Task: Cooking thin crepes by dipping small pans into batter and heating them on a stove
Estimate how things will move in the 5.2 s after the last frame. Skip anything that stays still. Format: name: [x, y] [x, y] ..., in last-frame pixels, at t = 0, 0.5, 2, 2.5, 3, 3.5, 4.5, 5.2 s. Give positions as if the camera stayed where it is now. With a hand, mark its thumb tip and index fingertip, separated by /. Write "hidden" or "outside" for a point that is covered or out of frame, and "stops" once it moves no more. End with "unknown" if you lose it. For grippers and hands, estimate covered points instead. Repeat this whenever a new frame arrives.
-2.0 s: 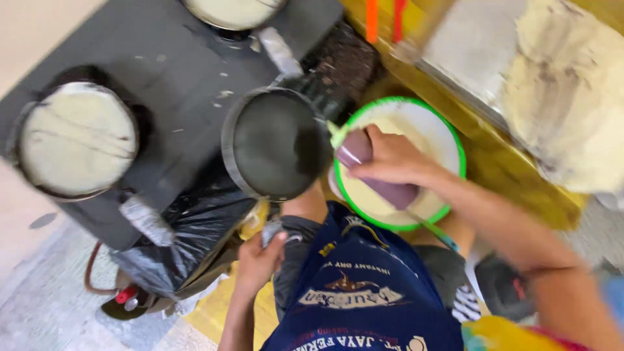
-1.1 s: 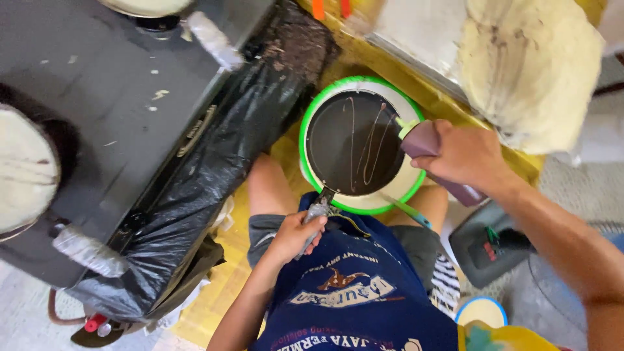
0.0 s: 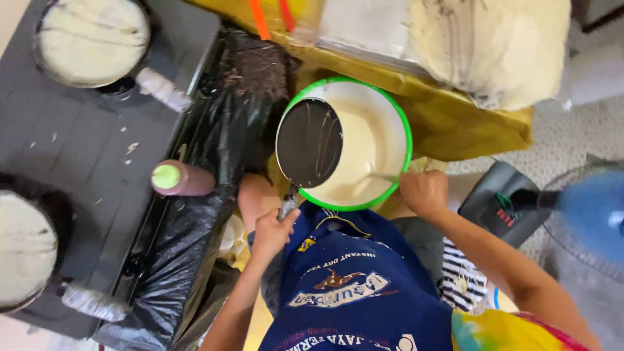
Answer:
small black frying pan with wrapped handle: [309, 142] [314, 134] [347, 149] [358, 146] [333, 152] [338, 148] [306, 96] [1, 227]
small black frying pan with wrapped handle: [18, 250] [18, 250] [18, 250] [18, 250] [18, 250] [18, 250] outside [275, 112]
ladle with green handle: [388, 177] [423, 168] [407, 143] [432, 148] [432, 153] [385, 194] [399, 203] [399, 203]
left hand: [297, 214]/[287, 229] [295, 190]/[284, 203] [329, 179]/[320, 197] [332, 211]/[326, 222] [313, 208]/[301, 217] [285, 194]/[283, 203] [219, 210]/[222, 207] [42, 301]/[77, 275]
right hand: [414, 181]/[413, 189] [448, 185]/[456, 178] [426, 175]/[430, 156] [454, 188]/[456, 169] [446, 188]/[454, 174] [398, 208]/[394, 200] [40, 299]/[58, 303] [369, 176]/[336, 167]

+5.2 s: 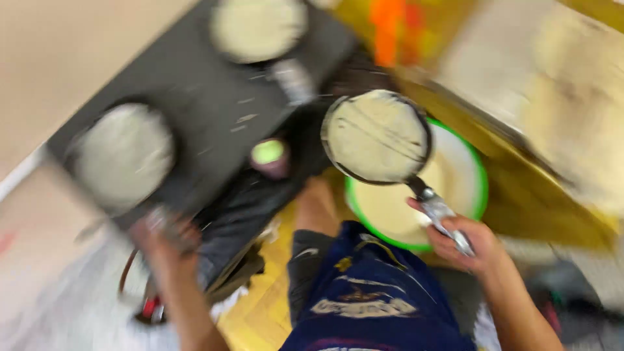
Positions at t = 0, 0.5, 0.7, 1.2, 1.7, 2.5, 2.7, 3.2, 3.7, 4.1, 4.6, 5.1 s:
small black frying pan with wrapped handle: [122, 158] [137, 187] stops
small black frying pan with wrapped handle: [376, 137] [597, 59] [574, 69] [572, 52] [264, 131] [370, 196] [422, 211] [416, 191] [153, 194] [361, 174] [415, 195] [414, 191]
chocolate sauce squeeze bottle with green cap: [271, 158] [271, 158] [271, 158] [271, 158] [332, 184] [435, 227] [470, 209] [503, 211] [278, 172] [280, 179] stops
ladle with green handle: [457, 261] [457, 261] [457, 261] [457, 261] [457, 261] [457, 261] [457, 261] [457, 261] [457, 261] [466, 264] [479, 248] [489, 248]
right hand: [447, 223]/[412, 204] [602, 139]/outside [596, 131]/[615, 105] outside [342, 210]/[319, 226] [417, 245]/[424, 207] [455, 231]/[465, 206] [478, 221]/[502, 194] [273, 195]/[284, 157] [434, 241]/[444, 239] [501, 260]/[498, 262] [521, 285]/[522, 264]

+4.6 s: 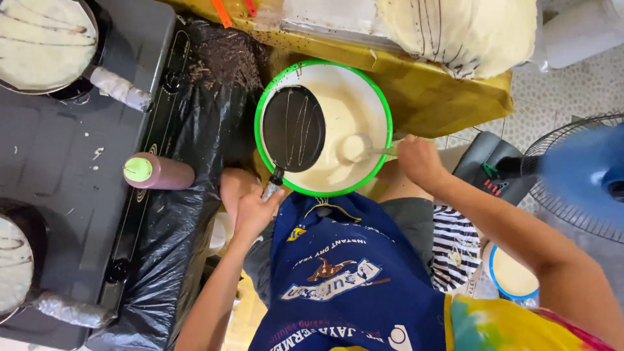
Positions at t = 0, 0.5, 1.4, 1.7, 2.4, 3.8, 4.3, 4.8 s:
small black frying pan with wrapped handle: [293, 129] [295, 124] [278, 100] [319, 94] [330, 126] [311, 131] [296, 130] [284, 131]
ladle with green handle: [383, 151] [376, 148] [347, 110] [352, 128] [392, 127] [362, 175] [359, 178] [364, 186]
left hand: [282, 193]/[267, 208] [276, 181]/[265, 191] [292, 180]/[292, 186] [309, 162]/[310, 176] [302, 192]/[296, 202] [263, 187]/[255, 195] [259, 183]/[260, 185] [267, 188]/[267, 186]
right hand: [410, 153]/[408, 156] [421, 167]/[416, 149] [397, 139]/[389, 117] [399, 158]/[394, 137] [417, 166]/[422, 146] [376, 188]/[380, 185] [377, 185]/[386, 174] [181, 88]/[189, 81]

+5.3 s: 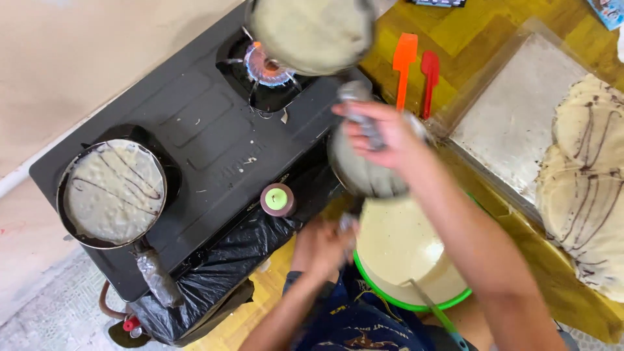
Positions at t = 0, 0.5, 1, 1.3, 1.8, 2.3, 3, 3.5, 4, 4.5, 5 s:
small black frying pan with wrapped handle: [375, 161] [280, 69] [289, 86] stops
small black frying pan with wrapped handle: [310, 29] [482, 163] outside outside [608, 134] [383, 133] [268, 203] [444, 262] [414, 232] [176, 205] [408, 232]
chocolate sauce squeeze bottle with green cap: [278, 201] [278, 201] [278, 201] [278, 201] [278, 201] [278, 201] [362, 219] [500, 316] [515, 282] [300, 213] [307, 222]
ladle with green handle: [437, 312] [437, 312] [437, 312] [437, 312] [437, 312] [437, 312] [437, 312] [437, 312] [437, 312] [437, 312] [475, 306]
left hand: [354, 228]/[352, 235] [304, 123]/[311, 131] [329, 231]/[363, 259] [338, 257]/[359, 271] [388, 308]/[363, 313] [415, 291]/[391, 247] [293, 302]/[285, 320] [401, 326]/[382, 330] [373, 306]/[365, 315] [261, 326]/[257, 321] [374, 292]/[350, 295]
right hand: [359, 111]/[345, 113] [525, 268]/[493, 245] [623, 249]/outside outside outside [421, 239]/[403, 248] [343, 222]/[372, 187] [473, 318]/[486, 283] [481, 269]/[514, 246] [291, 237]/[311, 189] [490, 312]/[492, 323]

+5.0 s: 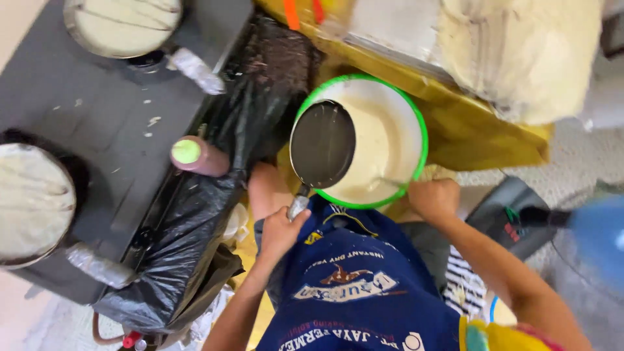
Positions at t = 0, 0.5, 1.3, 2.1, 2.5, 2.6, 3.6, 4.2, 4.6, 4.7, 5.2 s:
small black frying pan with wrapped handle: [323, 144] [342, 130] [332, 128] [367, 143] [389, 146] [388, 144] [415, 127] [421, 147] [416, 150] [417, 151] [369, 131]
ladle with green handle: [396, 183] [434, 168] [420, 129] [422, 145] [438, 152] [460, 140] [467, 129] [444, 148] [476, 145] [481, 141] [456, 160]
left hand: [307, 210]/[290, 223] [307, 184]/[284, 188] [303, 189]/[307, 205] [335, 170]/[326, 184] [340, 200]/[328, 205] [344, 210]/[335, 214] [358, 213]/[352, 211] [361, 212]/[350, 215] [355, 212]/[342, 212] [355, 213]/[342, 213] [321, 196]/[302, 202]
right hand: [417, 187]/[422, 195] [469, 190]/[469, 179] [450, 168]/[443, 141] [443, 186]/[446, 166] [450, 194]/[456, 178] [472, 190]/[476, 168] [491, 182]/[502, 155] [466, 190]/[467, 171] [495, 195]/[494, 172] [493, 193]/[496, 170] [465, 202]/[474, 187]

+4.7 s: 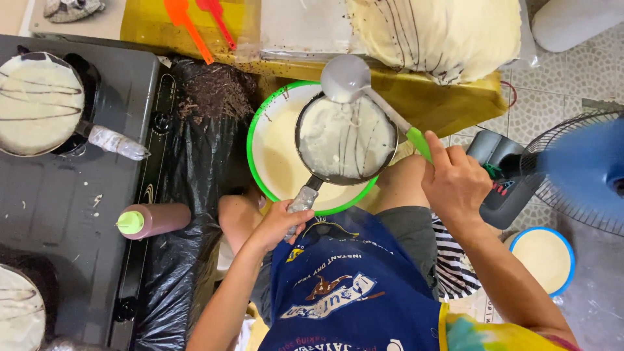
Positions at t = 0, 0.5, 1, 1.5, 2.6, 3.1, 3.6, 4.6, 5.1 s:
small black frying pan with wrapped handle: [16, 310] [16, 310] [16, 310] [16, 310] [308, 51] outside outside [134, 128] [119, 244]
small black frying pan with wrapped handle: [347, 137] [300, 131] [286, 120] outside [7, 313] stops
chocolate sauce squeeze bottle with green cap: [155, 218] [155, 218] [155, 218] [155, 218] [155, 218] [155, 218] [155, 218] [155, 218] [171, 190]
ladle with green handle: [392, 113] [398, 130] [359, 187] [361, 188] [361, 188] [361, 188] [361, 188] [361, 188] hidden
left hand: [315, 212]/[305, 216] [280, 206]/[267, 216] [269, 210]/[249, 211] [148, 346]/[152, 329] [65, 350]/[91, 323] unknown
right hand: [435, 154]/[428, 132] [424, 166]/[430, 149] [378, 199]/[374, 189] [192, 269]/[190, 260] [366, 119]/[365, 121] [430, 23]/outside [431, 9]/outside [232, 175]/[228, 197] [170, 210]/[177, 162]

